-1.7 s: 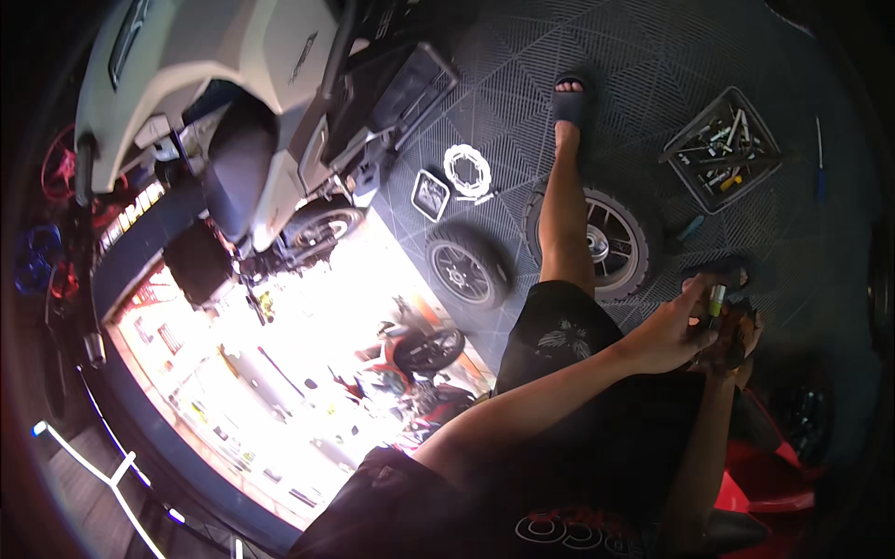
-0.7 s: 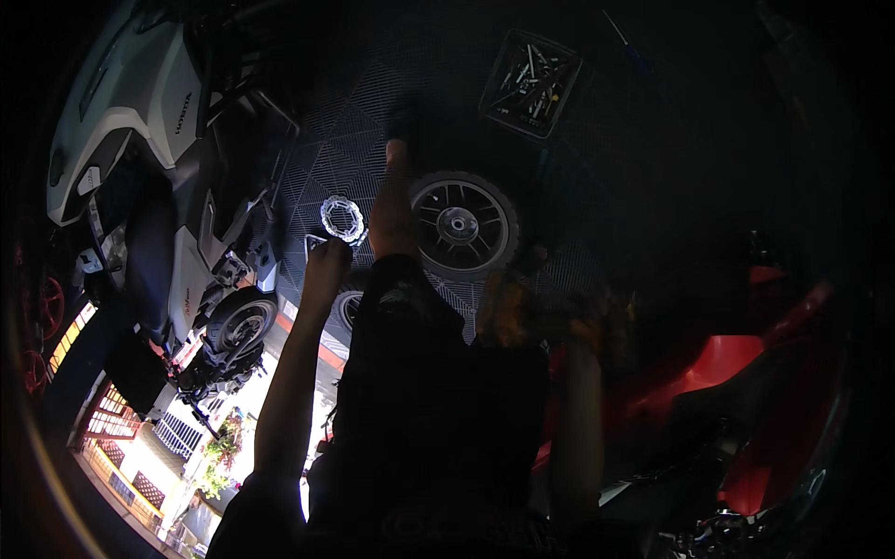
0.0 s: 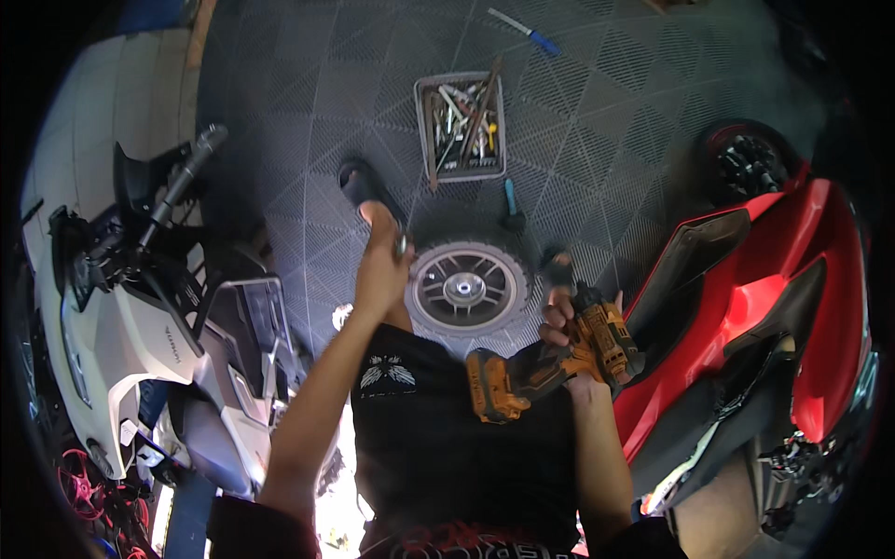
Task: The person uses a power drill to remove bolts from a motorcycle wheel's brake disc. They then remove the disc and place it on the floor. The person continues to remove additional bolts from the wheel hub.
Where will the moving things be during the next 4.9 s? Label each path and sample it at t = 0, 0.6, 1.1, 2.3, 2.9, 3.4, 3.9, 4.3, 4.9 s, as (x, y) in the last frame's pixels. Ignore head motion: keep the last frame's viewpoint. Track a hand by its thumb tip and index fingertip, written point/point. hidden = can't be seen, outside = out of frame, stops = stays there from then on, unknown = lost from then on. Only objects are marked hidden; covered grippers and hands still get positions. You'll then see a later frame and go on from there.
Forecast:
orange cordless impact driver: (585, 349) (562, 280) (557, 268) (545, 246) (642, 316) outside outside outside outside
socket with yellow-green band: (403, 245) (435, 102) (441, 97) (441, 97) (441, 97) hidden hidden hidden hidden
silver socket bit: hidden (457, 147) (453, 147) (487, 107) (557, 149) outside hidden outside outside
left hand: (411, 245)/(398, 233) (435, 113)/(430, 100) (453, 168)/(453, 165) (473, 108)/(485, 113) (554, 185)/(553, 161) outside outside outside outside
right hand: (621, 303)/(579, 321) (579, 251)/(539, 253) (575, 242)/(530, 255) (550, 197)/(510, 221) (644, 237)/(556, 272) outside outside outside outside

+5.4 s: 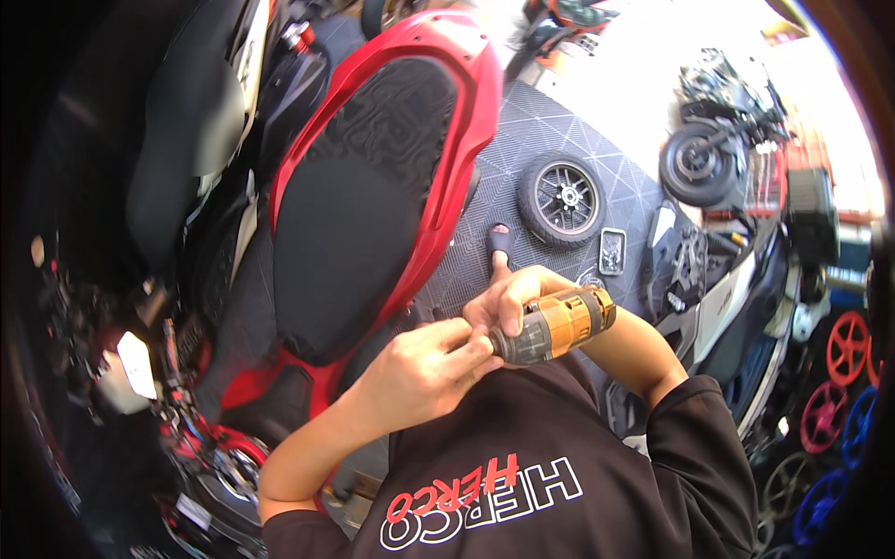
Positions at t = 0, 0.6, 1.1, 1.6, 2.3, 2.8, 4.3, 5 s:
orange cordless impact driver: (554, 326) (669, 264) (731, 217) (726, 122) (651, 118) hidden (574, 164) (560, 175)
silver socket bit: (478, 344) (626, 238) (715, 181) (713, 96) hidden hidden hidden (565, 192)
left hand: (488, 362)/(482, 345) (628, 254)/(631, 227) (716, 181)/(724, 173) (706, 92)/(714, 99) (698, 133)/(710, 139) (692, 120)/(698, 127) (585, 196)/(585, 197) (567, 189)/(566, 183)
right hand: (579, 305)/(514, 337) (656, 263)/(645, 252) (721, 205)/(709, 192) (721, 111)/(719, 108) (690, 154)/(682, 142) (678, 114)/(675, 123) (582, 168)/(574, 172) (568, 177)/(564, 179)

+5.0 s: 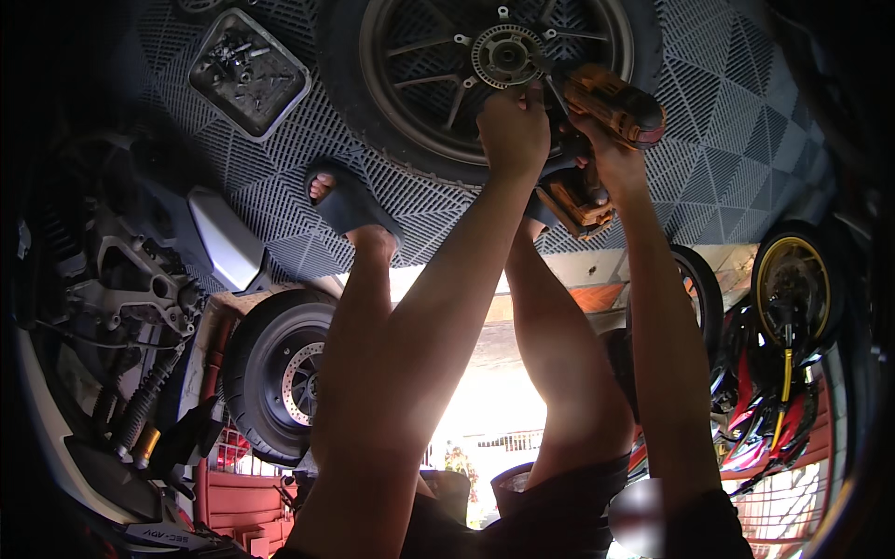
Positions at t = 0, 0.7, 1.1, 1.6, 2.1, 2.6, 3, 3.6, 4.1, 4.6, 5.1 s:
orange cordless impact driver: (608, 112) (584, 97) (592, 94) (588, 93) (585, 91) (609, 80) (612, 82) (603, 85) (605, 90) (659, 111) (624, 110)
left hand: (542, 80)/(540, 99) (541, 61)/(561, 64) (534, 56)/(564, 57) (520, 61)/(542, 74) (476, 62)/(467, 66) (487, 53)/(480, 58) (483, 55)/(472, 51) (523, 64)/(520, 51) (539, 67)/(535, 49) (500, 39)/(488, 32) (291, 94)/(283, 96)
right hand: (576, 119)/(576, 106) (558, 120)/(574, 73) (557, 120)/(566, 99) (563, 114)/(575, 85) (553, 108)/(566, 89) (568, 103)/(574, 95) (573, 102)/(581, 99) (571, 108)/(580, 96) (576, 113)/(585, 102) (621, 119)/(623, 108) (579, 126)/(584, 107)

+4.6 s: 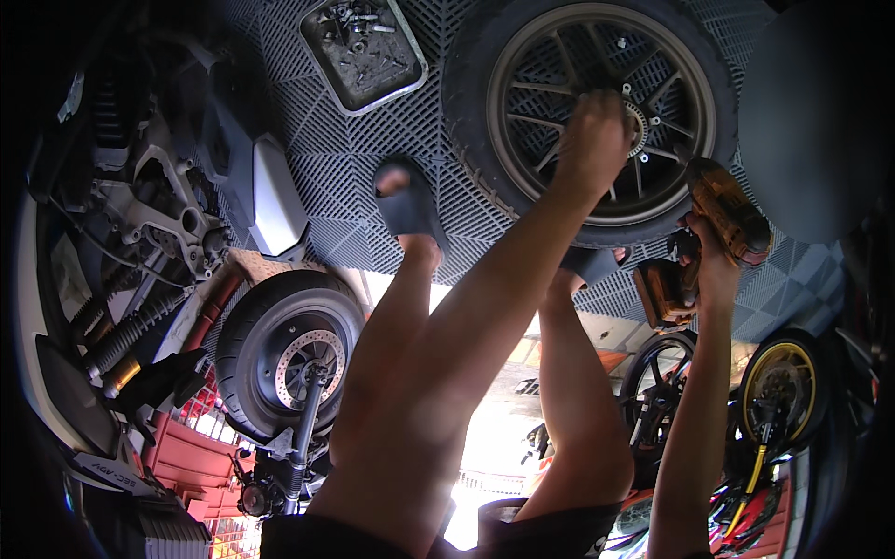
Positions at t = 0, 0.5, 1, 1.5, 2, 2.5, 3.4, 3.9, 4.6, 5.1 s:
orange cordless impact driver: (724, 217) (697, 207) (699, 177) (701, 166) (693, 155) (681, 157) (696, 161) stops
silver socket bit: hidden (650, 148) (648, 137) (645, 126) hidden hidden hidden hidden (638, 124) (641, 123)
left hand: (616, 110)/(608, 100) (408, 83)/(398, 82) (599, 125)/(593, 123) (597, 127)/(592, 122) (592, 125)/(588, 119) (596, 125)/(591, 119) (599, 126)/(598, 121) (599, 125)/(595, 121) (594, 113)/(586, 87) (630, 123)/(632, 105)
right hand: (694, 215)/(696, 205) (658, 209)/(665, 194) (663, 182)/(663, 172) (665, 177)/(664, 167) (653, 169)/(669, 155) (649, 171)/(660, 163) (658, 176)/(665, 170) (656, 178)/(662, 174) (656, 175)/(665, 161) (664, 185)/(668, 175)

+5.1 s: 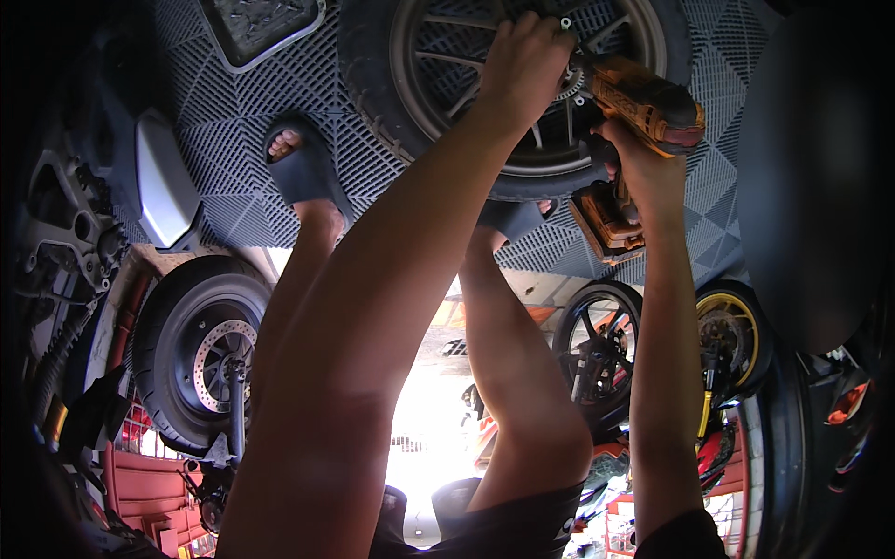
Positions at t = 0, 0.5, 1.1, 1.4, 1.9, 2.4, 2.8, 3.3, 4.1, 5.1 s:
orange cordless impact driver: (643, 108) (676, 127) (648, 188) (620, 208) (619, 213) (621, 206) (618, 163) (615, 137) (613, 133) (588, 125)
silver socket bit: (579, 60) (602, 70) hidden hidden hidden hidden (566, 94) (554, 88) hidden hidden
left hand: (564, 61)/(568, 42) (552, 47)/(556, 30) (541, 11)/(525, 11) (499, 35)/(503, 21) (557, 55)/(558, 35) (562, 43)/(557, 28) (515, 57)/(499, 52) (520, 57)/(511, 52) stops
right hand: (605, 129)/(609, 119) (632, 135)/(625, 127) (612, 194)/(624, 181) (600, 215)/(611, 205) (607, 225)/(628, 196) (596, 213)/(609, 199) (577, 173)/(583, 159) (574, 149)/(579, 133) (566, 143)/(576, 131) (551, 137)/(577, 113)

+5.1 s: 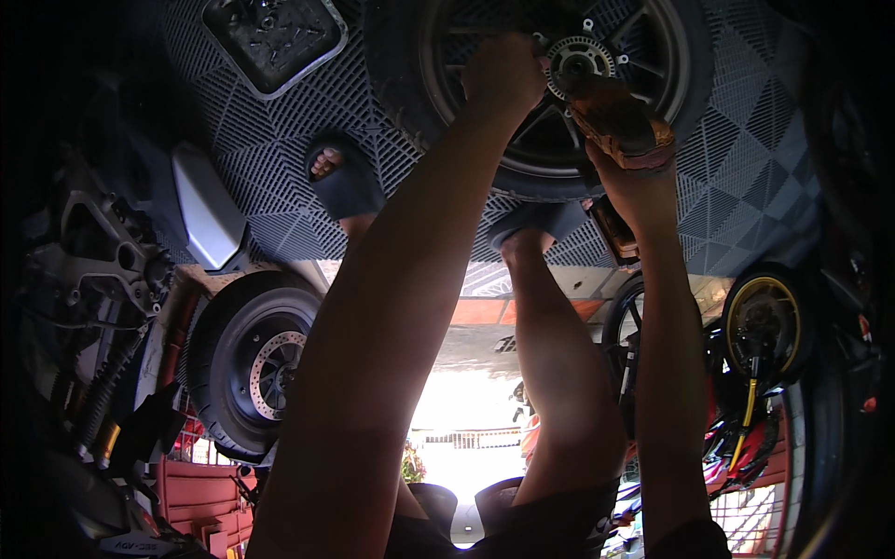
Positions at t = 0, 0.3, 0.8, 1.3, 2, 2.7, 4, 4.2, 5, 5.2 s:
orange cordless impact driver: (620, 126) (615, 122) (624, 114) (632, 118) (626, 118) (691, 181) (647, 197) (642, 199) (703, 221) (714, 174)
silver socket bit: hidden hidden hidden hidden hidden (635, 124) (599, 152) (594, 154) (700, 156) hidden
small metal parts tray: (274, 35) (274, 35) (274, 35) (274, 35) (274, 35) (274, 35) (267, 24) (258, 25) (254, 16) (254, 16)
left hand: (547, 62)/(537, 56) (550, 63)/(539, 57) (553, 63)/(541, 54) (550, 61)/(545, 56) (552, 87)/(553, 56) (354, 34)/(334, 32) (301, 56)/(324, 54) (271, 90)/(266, 93) (269, 22)/(258, 27) (253, 70)/(215, 76)
right hand: (586, 141)/(607, 115) (578, 139)/(604, 107) (584, 127)/(602, 113) (592, 141)/(606, 121) (596, 145)/(604, 134) (653, 192)/(654, 183) (614, 214)/(626, 196) (610, 215)/(624, 199) (664, 230)/(671, 208) (693, 171)/(708, 159)

